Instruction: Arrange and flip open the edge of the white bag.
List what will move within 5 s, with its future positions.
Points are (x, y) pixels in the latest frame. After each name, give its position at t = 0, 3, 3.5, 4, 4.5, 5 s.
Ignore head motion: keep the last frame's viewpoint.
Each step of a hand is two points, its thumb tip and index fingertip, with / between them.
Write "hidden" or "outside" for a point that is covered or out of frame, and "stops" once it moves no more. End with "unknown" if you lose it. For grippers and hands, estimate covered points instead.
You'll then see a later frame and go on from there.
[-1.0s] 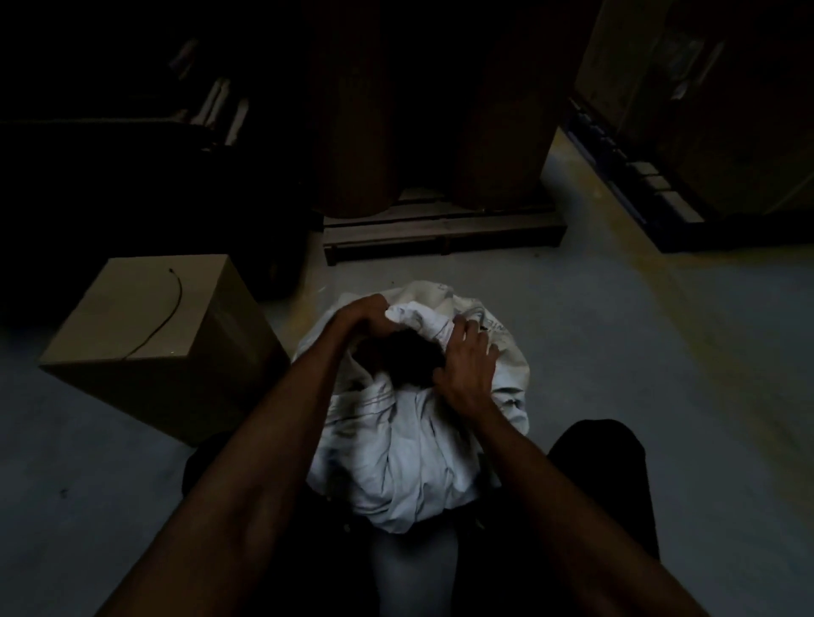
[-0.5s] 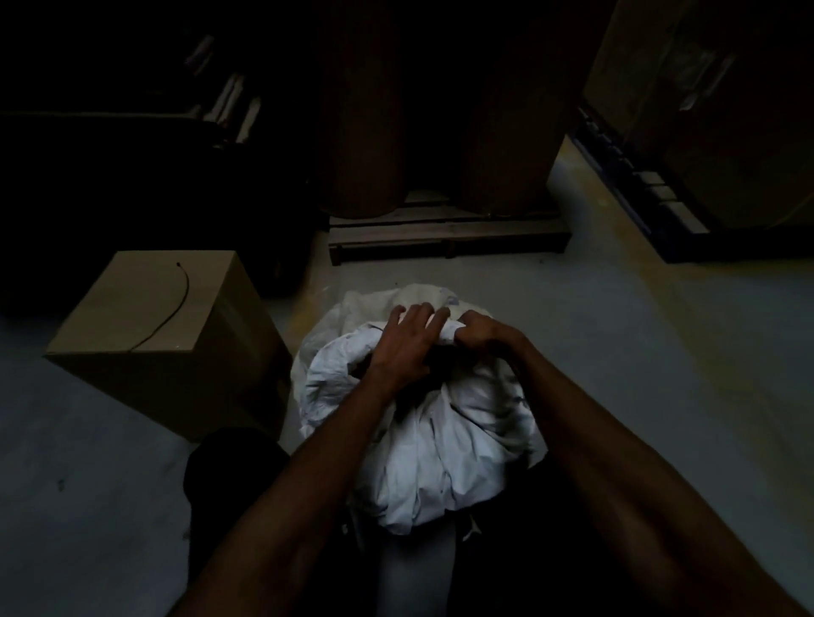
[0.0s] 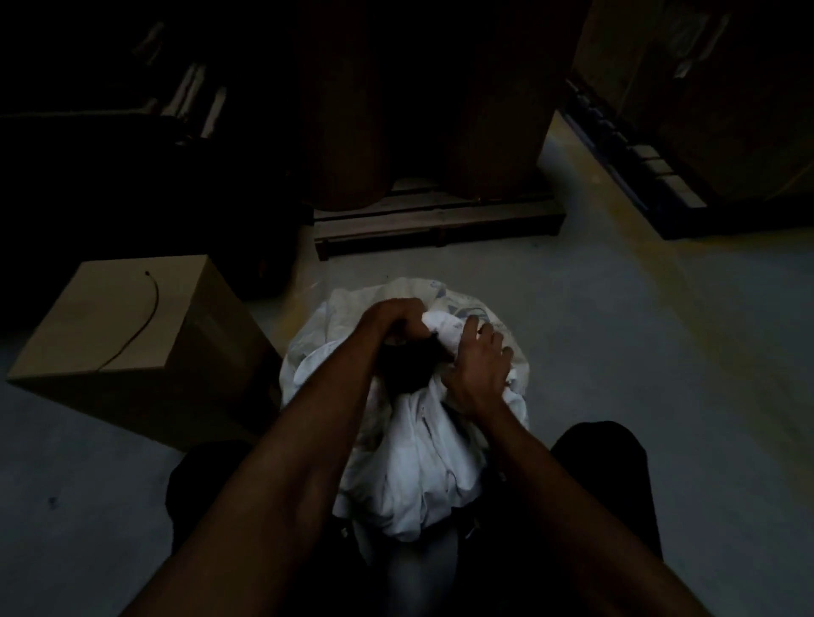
white woven bag: (407, 401) (409, 407) (422, 395) (423, 394) (411, 384) (402, 386)
left hand: (432, 340)/(419, 331) (481, 395)/(471, 369) (509, 400)/(520, 363) (522, 355)/(515, 349) (468, 480)/(458, 386) (429, 420)/(424, 403)
right hand: (447, 377)/(474, 332) (476, 384)/(483, 380) (508, 399)/(503, 397) (485, 389)/(537, 370) (504, 380)/(501, 378) (454, 438)/(445, 361)

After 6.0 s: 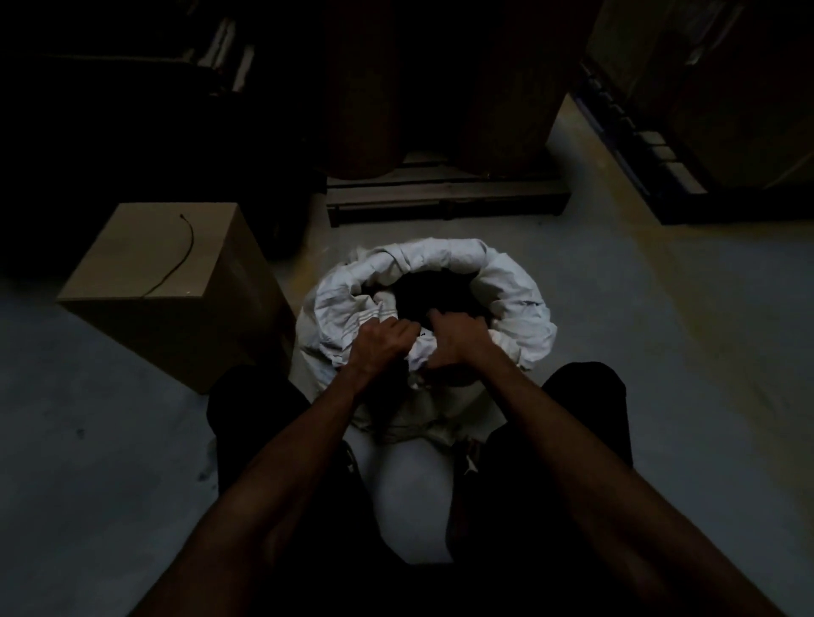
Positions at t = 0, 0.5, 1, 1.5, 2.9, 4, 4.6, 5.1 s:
white woven bag: (422, 331) (420, 334) (418, 333) (418, 330) (405, 326) (411, 318) stops
left hand: (408, 339)/(407, 336) (384, 385)/(405, 332) (388, 376)/(389, 350) (386, 384)/(400, 357) (405, 348)/(347, 339) (355, 341)/(362, 300) (369, 316)/(356, 273) (366, 322)/(359, 280)
right hand: (416, 373)/(432, 325) (428, 378)/(418, 354) (407, 392)/(415, 346) (420, 395)/(428, 354) (388, 387)/(404, 362) (504, 286)/(490, 257) (473, 291)/(466, 252) (461, 306)/(466, 268)

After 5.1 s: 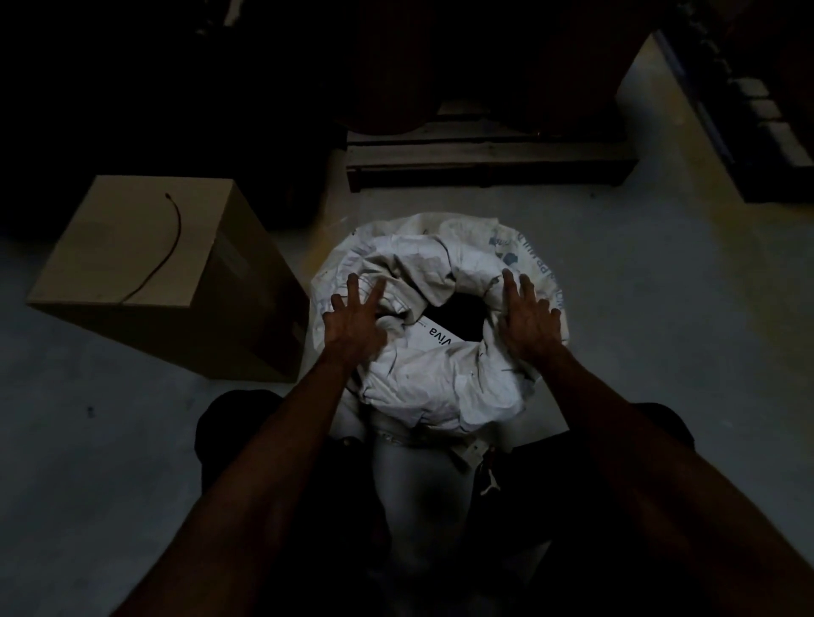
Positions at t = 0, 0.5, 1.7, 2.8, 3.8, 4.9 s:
white woven bag: (438, 323) (439, 337) (443, 407) (441, 396) (437, 344) (440, 363)
left hand: (384, 332)/(379, 281) (404, 350)/(396, 295) (441, 464)/(416, 396) (442, 455)/(413, 392) (437, 409)/(436, 386) (428, 403)/(429, 391)
right hand: (500, 320)/(511, 273) (482, 342)/(498, 292) (470, 461)/(497, 414) (464, 452)/(479, 408) (478, 420)/(488, 391) (460, 435)/(463, 370)

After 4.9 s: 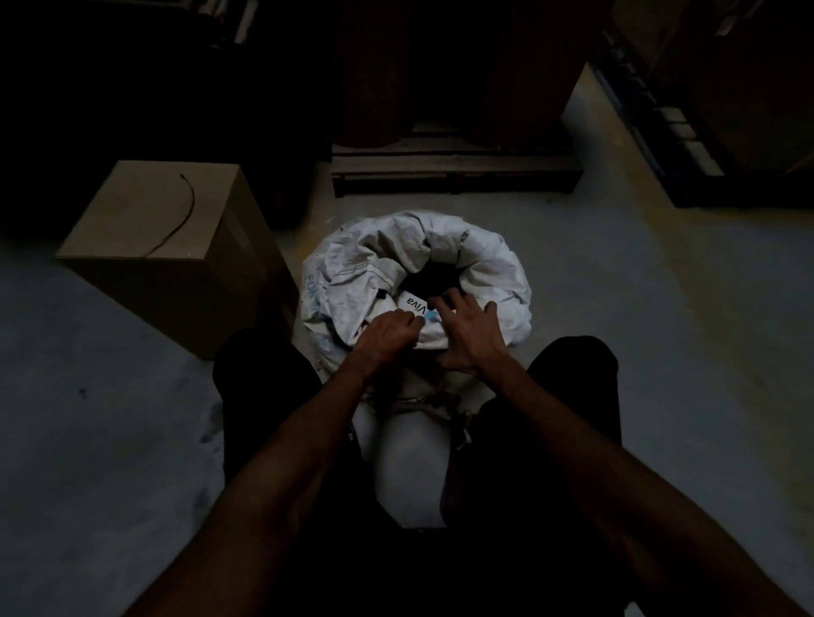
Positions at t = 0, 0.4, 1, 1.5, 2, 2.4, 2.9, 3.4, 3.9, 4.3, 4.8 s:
white woven bag: (416, 303) (412, 295) (411, 291) (411, 292) (412, 295) (415, 292) (414, 294) (419, 294) (422, 292) (421, 292) (417, 286)
left hand: (407, 339)/(407, 329) (411, 339)/(409, 316) (386, 307)/(365, 273) (397, 275)/(358, 232) (405, 288)/(407, 231) (404, 267)/(394, 255) (427, 271)/(439, 217) (436, 241)/(427, 225) (460, 249)/(465, 225) (467, 240)/(465, 226) (488, 321)/(473, 300)
right hand: (434, 359)/(435, 306) (417, 343)/(423, 316) (417, 298)/(423, 275) (437, 275)/(441, 231) (449, 229)/(448, 234) (424, 275)/(442, 243) (437, 237)/(448, 242) (450, 278)/(478, 236) (473, 245)/(480, 241) (480, 262)/(499, 263) (488, 258)/(485, 270)

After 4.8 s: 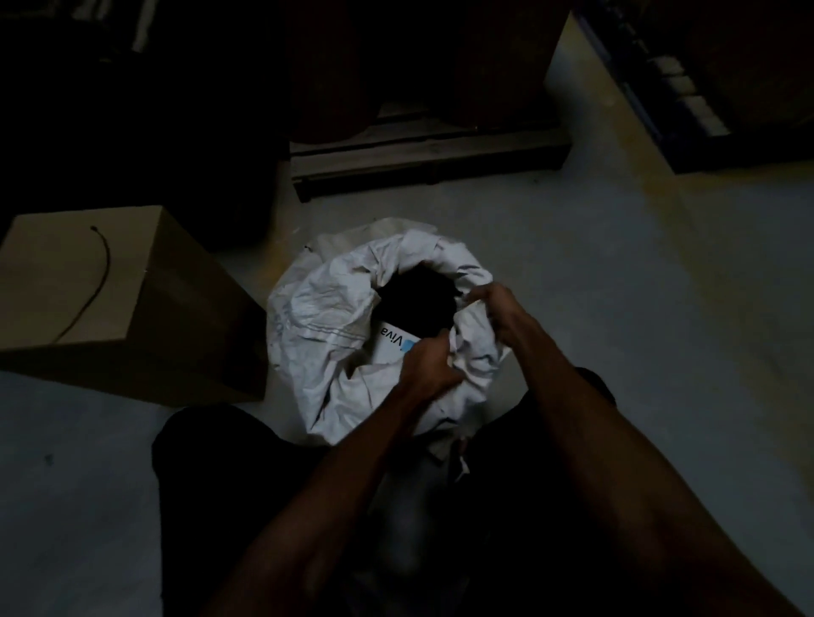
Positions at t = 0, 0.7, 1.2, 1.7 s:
white woven bag: (385, 331) (389, 350) (381, 368) (387, 366)
left hand: (470, 367)/(451, 337) (421, 423)/(422, 346) (399, 409)/(398, 402) (392, 458)/(401, 418)
right hand: (464, 293)/(463, 303) (492, 363)/(495, 349) (442, 404)/(466, 337) (456, 431)/(444, 401)

